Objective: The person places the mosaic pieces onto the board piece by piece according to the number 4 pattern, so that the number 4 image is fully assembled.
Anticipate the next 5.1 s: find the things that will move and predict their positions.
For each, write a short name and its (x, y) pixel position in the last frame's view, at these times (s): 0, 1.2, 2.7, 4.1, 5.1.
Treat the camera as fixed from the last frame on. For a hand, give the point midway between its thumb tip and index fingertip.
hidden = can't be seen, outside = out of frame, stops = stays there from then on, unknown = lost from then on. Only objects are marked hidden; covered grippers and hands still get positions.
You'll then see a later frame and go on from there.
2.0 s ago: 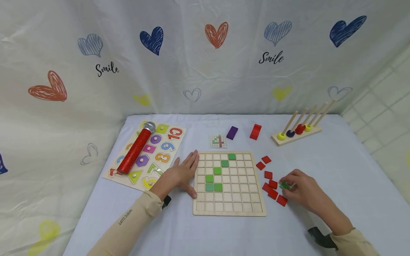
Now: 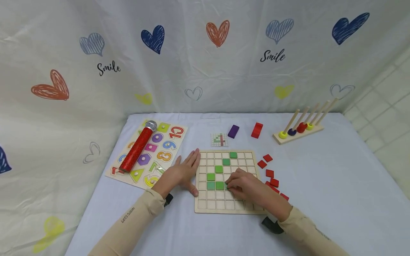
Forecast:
red square mosaic tile: (262, 164) (262, 164) (233, 162) stops
red square mosaic tile: (268, 158) (268, 158) (268, 158) (266, 158) (240, 169)
right hand: (233, 191) (264, 168) (239, 166) (269, 161) (245, 173)

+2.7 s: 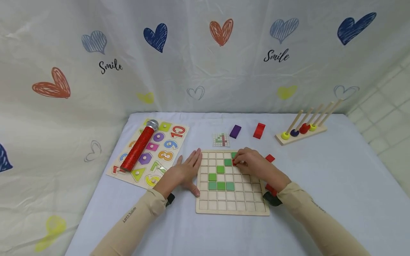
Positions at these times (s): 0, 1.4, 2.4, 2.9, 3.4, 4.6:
red square mosaic tile: (270, 158) (269, 159) (242, 169) (236, 169) stops
right hand: (241, 167) (271, 162) (247, 174) (242, 175) (250, 174) (275, 181)

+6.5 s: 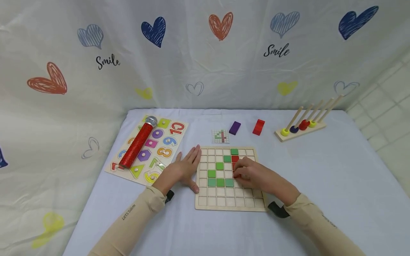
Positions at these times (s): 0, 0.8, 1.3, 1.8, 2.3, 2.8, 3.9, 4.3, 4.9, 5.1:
red square mosaic tile: hidden hidden (270, 184) (268, 183) (268, 181) (250, 184) (238, 183) stops
right hand: (242, 181) (260, 184) (275, 191) (272, 188) (271, 186) (256, 189) (245, 189) (255, 186) (269, 184) (279, 186)

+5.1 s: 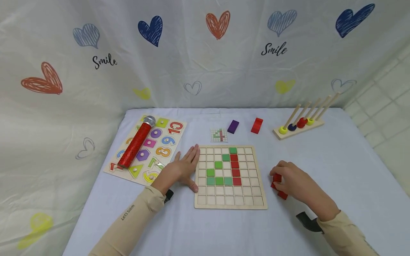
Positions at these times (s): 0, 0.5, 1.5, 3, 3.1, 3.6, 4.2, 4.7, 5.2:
red square mosaic tile: (277, 178) (277, 176) (242, 188) (238, 190) stops
red square mosaic tile: (274, 186) (274, 186) (274, 186) (274, 186) (274, 186) (271, 187) (265, 187) (255, 192) (239, 200)
right hand: (278, 184) (279, 183) (245, 194) (267, 192) (271, 192) (277, 192) (271, 192) (260, 199) (246, 206)

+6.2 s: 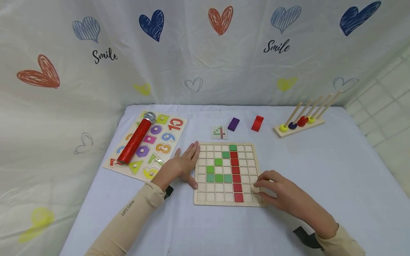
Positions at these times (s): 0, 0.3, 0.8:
right hand: (262, 194) (279, 195) (285, 199)

